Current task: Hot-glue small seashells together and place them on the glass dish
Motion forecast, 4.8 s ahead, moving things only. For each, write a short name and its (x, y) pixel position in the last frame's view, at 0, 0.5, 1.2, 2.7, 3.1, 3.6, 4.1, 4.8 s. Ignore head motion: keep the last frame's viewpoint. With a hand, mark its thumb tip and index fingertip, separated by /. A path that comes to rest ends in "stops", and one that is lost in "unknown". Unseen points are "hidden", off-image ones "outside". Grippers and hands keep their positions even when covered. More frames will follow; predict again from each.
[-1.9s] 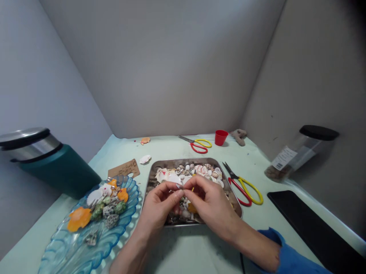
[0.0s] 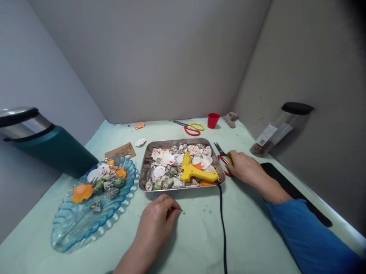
short-bladed scissors with red and yellow handles: (224, 158) (245, 140) (197, 195) (187, 206) (190, 208) (186, 211) (185, 208) (194, 208)
small thin metal clip: (182, 212) (180, 208) (178, 210) (179, 219) (180, 219) (179, 220) (179, 220) (181, 216)
left hand: (175, 209)/(180, 213) (172, 210)/(177, 216) (172, 212)/(177, 214) (173, 219)/(177, 226) stops
right hand: (228, 163)/(229, 158) (242, 148)/(237, 133) (195, 188)/(185, 180) (185, 201)/(178, 192) (185, 205)/(178, 193) (184, 211)/(177, 199) (184, 207)/(177, 197) (189, 206)/(181, 195)

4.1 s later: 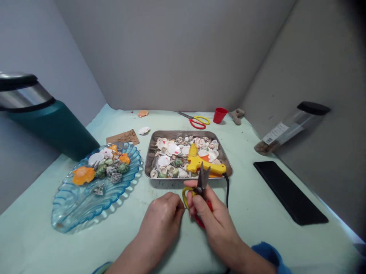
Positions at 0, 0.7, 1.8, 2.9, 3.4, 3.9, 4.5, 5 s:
short-bladed scissors with red and yellow handles: (200, 196) (210, 197) (229, 141) (233, 147) stops
yellow hot glue gun: (197, 162) (197, 162) (197, 162) (197, 162) (197, 161) (201, 149) (213, 139) (215, 140)
small thin metal clip: (185, 209) (187, 205) (187, 186) (188, 148) (182, 150) (176, 147) (189, 153) (191, 154)
left hand: (179, 205)/(182, 214) (179, 206)/(181, 213) (188, 190)/(186, 189) (189, 150)/(185, 151) (183, 150)/(181, 152) (177, 147)/(178, 152) (187, 156)/(189, 155) (189, 154)/(190, 156)
right hand: (197, 196)/(188, 185) (202, 195)/(192, 184) (227, 146)/(233, 142) (193, 143)/(194, 152) (201, 150)/(209, 155) (208, 152)/(202, 142) (202, 147)/(199, 142) (202, 147)/(203, 142)

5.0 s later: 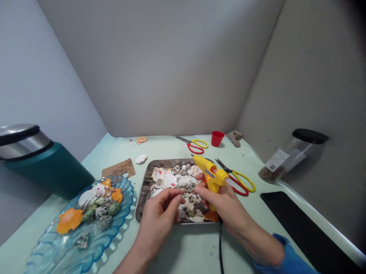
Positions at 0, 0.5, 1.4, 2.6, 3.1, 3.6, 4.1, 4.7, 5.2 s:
yellow hot glue gun: (211, 174) (210, 179) (207, 187) (199, 200) (199, 201) (198, 204) (199, 203) (199, 203) (199, 206)
small thin metal clip: (185, 193) (187, 195) (174, 182) (172, 178) stops
left hand: (182, 195)/(184, 194) (186, 199)/(187, 201) (172, 185)/(172, 186) (170, 177)/(170, 184) stops
right hand: (195, 186)/(198, 178) (196, 190)/(195, 183) (201, 197)/(205, 199) (199, 203)/(196, 204) (198, 205)/(194, 202) (196, 206)/(192, 201) (198, 207)/(192, 198) (197, 208)/(192, 199) (196, 211)/(194, 203)

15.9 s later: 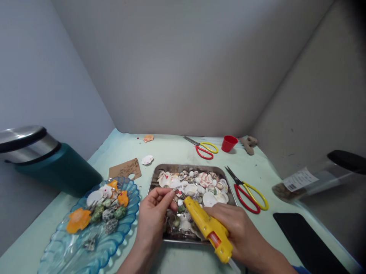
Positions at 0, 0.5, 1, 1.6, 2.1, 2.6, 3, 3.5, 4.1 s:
yellow hot glue gun: (208, 228) (205, 217) (203, 217) (206, 222) stops
small thin metal clip: (178, 189) (175, 188) (175, 189) (169, 187) (165, 186) (175, 191) (179, 193) (183, 196) (182, 196)
left hand: (175, 190)/(173, 192) (171, 191)/(170, 191) (171, 192)/(170, 193) (165, 191)/(164, 190) (161, 190)/(159, 189) (172, 195)/(171, 196) (178, 199)/(177, 197) (180, 203)/(181, 201) (181, 200)/(178, 200)
right hand: (207, 232)/(201, 218) (217, 230)/(205, 216) (215, 224)/(215, 220) (185, 195)/(186, 197) (175, 195)/(176, 197) (191, 191)/(189, 188) (189, 192)/(189, 190) (187, 194)/(188, 195) (191, 187)/(185, 186)

